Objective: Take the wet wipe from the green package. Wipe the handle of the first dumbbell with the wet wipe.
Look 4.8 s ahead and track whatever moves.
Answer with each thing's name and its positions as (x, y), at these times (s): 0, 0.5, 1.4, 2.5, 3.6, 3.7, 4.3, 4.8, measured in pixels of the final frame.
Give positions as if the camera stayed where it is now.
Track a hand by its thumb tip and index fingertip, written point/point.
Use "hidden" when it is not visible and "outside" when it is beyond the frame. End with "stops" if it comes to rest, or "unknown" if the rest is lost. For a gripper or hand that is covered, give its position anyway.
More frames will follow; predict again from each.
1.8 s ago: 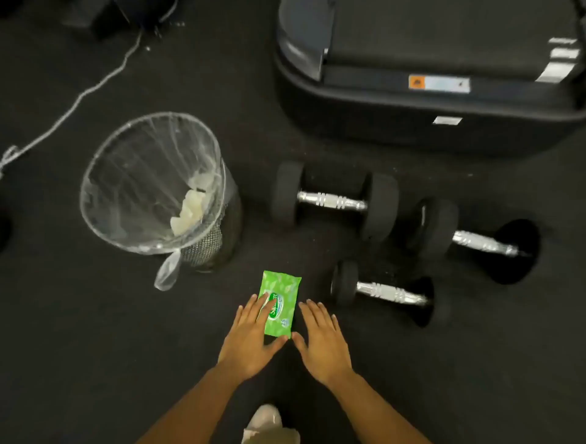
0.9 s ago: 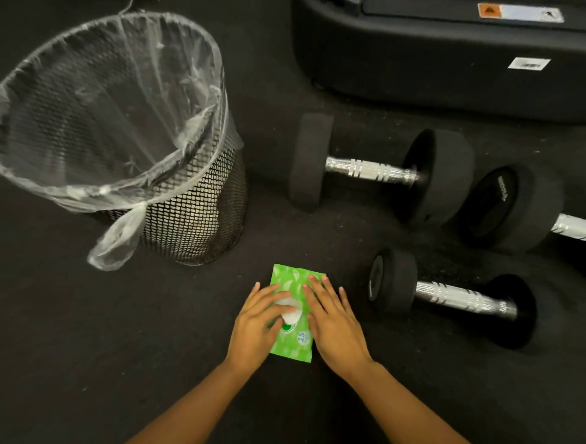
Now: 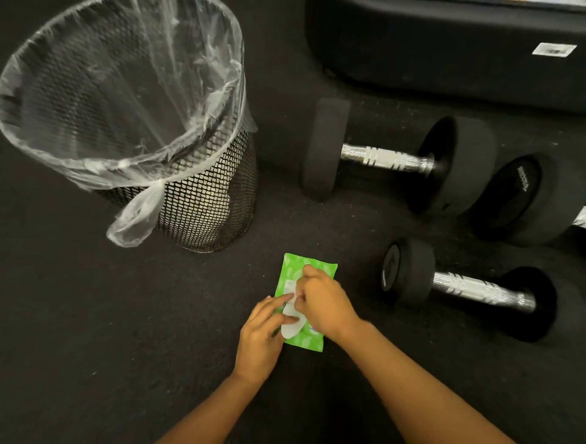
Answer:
green wet wipe package: (305, 302) (305, 302) (313, 283) (329, 221) stops
white wet wipe: (295, 292) (300, 292) (364, 180) (348, 147) (349, 148) (344, 145) (344, 149) (354, 152)
left hand: (292, 322)/(295, 317) (293, 325)/(296, 316) (316, 277)/(307, 238) (349, 149)/(350, 104) (349, 148)/(353, 102) (350, 147)/(353, 102) (349, 148)/(351, 103) (350, 149)/(351, 106)
right hand: (296, 289)/(297, 287) (298, 291)/(300, 290) (364, 179)/(358, 168) (353, 143)/(343, 150) (354, 142)/(349, 147) (350, 144)/(342, 147) (352, 164)/(343, 148) (361, 166)/(355, 150)

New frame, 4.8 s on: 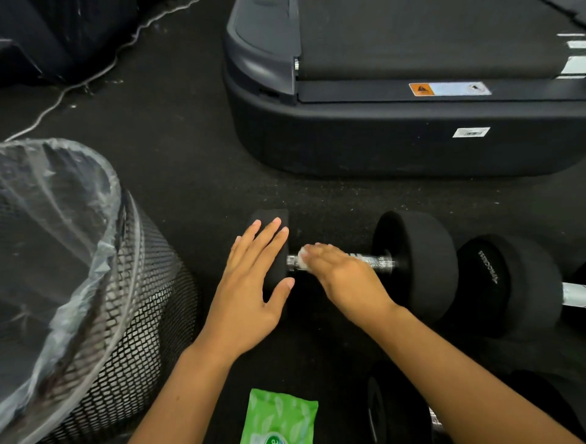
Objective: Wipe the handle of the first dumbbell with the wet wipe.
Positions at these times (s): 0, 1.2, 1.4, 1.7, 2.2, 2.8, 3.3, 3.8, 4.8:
right hand: (316, 273)/(305, 255) (315, 285)/(304, 257) (306, 279)/(300, 250) (304, 260)/(294, 238) (314, 252)/(306, 254) (299, 263)/(292, 242) (312, 281)/(300, 256) (304, 279)/(297, 258) (309, 260)/(297, 252)

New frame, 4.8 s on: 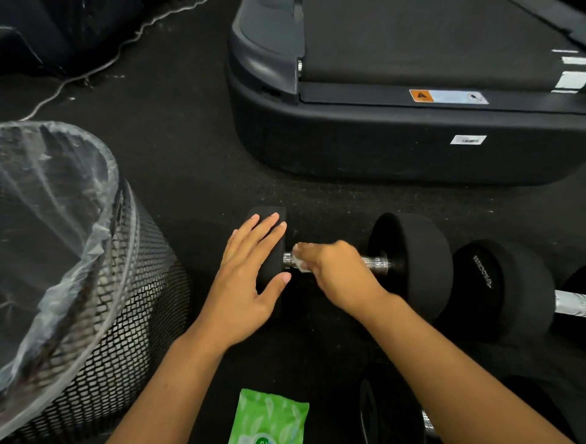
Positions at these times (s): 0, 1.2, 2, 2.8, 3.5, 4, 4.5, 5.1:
white wet wipe: (299, 260) (308, 262) (306, 253) (331, 255) (342, 260) (348, 262) stops
left hand: (290, 270)/(284, 220) (291, 273)/(284, 220) (289, 270)/(284, 220) (326, 265)/(321, 227) (327, 262)/(346, 233) (335, 276)/(345, 256) (347, 278)/(347, 257) (320, 288)/(342, 253)
right hand: (305, 259)/(294, 251) (317, 286)/(310, 256) (311, 254)/(301, 254) (334, 261)/(326, 244) (391, 249)/(406, 213) (395, 247)/(405, 217) stops

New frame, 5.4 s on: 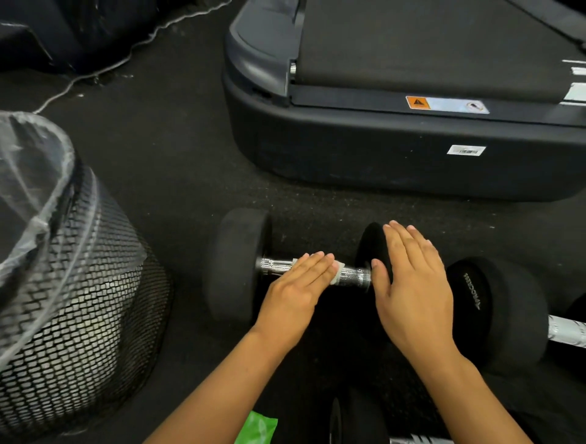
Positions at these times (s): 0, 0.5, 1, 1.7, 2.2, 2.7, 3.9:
white wet wipe: (336, 272) (331, 270) (324, 266) (330, 268) (322, 262) (334, 272) (331, 267)
left hand: (317, 284)/(336, 263) (314, 279)/(330, 263) (310, 272)/(324, 260) (326, 267)/(330, 262) (315, 272)/(324, 257) (322, 283)/(328, 264) (326, 273)/(331, 264)

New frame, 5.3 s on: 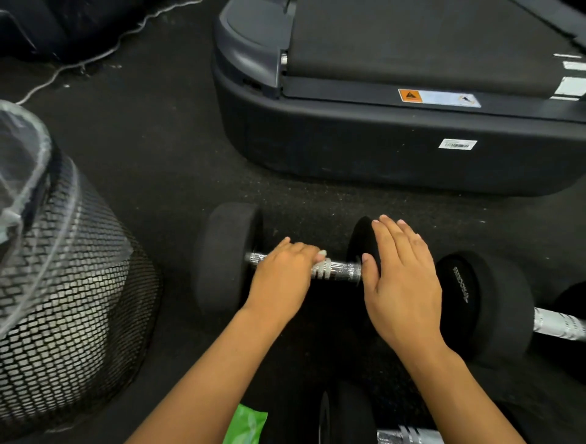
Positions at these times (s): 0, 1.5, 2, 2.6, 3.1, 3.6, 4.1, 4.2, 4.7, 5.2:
white wet wipe: (320, 256) (315, 269) (334, 262) (313, 260) (321, 264) (334, 264) (353, 265) (353, 258) (351, 270) (353, 258)
left hand: (315, 256)/(322, 249) (301, 280)/(307, 259) (327, 267)/(331, 256) (306, 272)/(310, 254) (312, 272)/(314, 255) (324, 272)/(333, 256) (351, 262)/(358, 259) (353, 248)/(353, 255) (333, 276)/(345, 257) (355, 249)/(351, 261)

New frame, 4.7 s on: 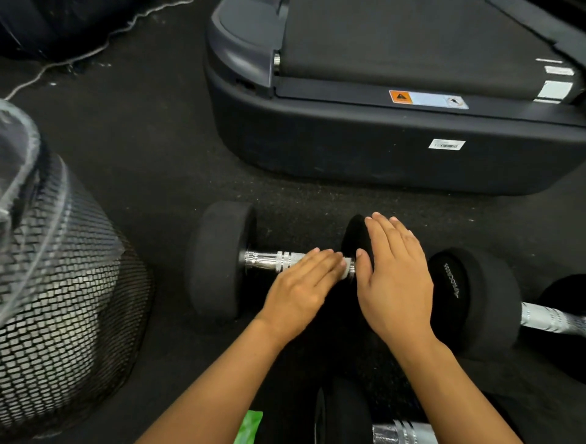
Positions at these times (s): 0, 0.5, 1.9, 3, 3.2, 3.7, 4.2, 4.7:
white wet wipe: (344, 267) (346, 255) hidden (341, 265) (331, 264) (327, 266) (295, 258) (264, 257)
left hand: (327, 274)/(339, 255) (349, 247)/(344, 259) (344, 249)/(338, 250) (337, 273)/(340, 256) (329, 273)/(332, 255) (321, 271)/(335, 243) (282, 291)/(275, 216) (243, 282)/(246, 224)
right hand: (363, 247)/(371, 218) (364, 247)/(372, 218) (364, 247)/(372, 217) (363, 248)/(372, 219) (362, 248)/(371, 218) (355, 259)/(361, 224) (306, 265)/(303, 252) (267, 263)/(264, 251)

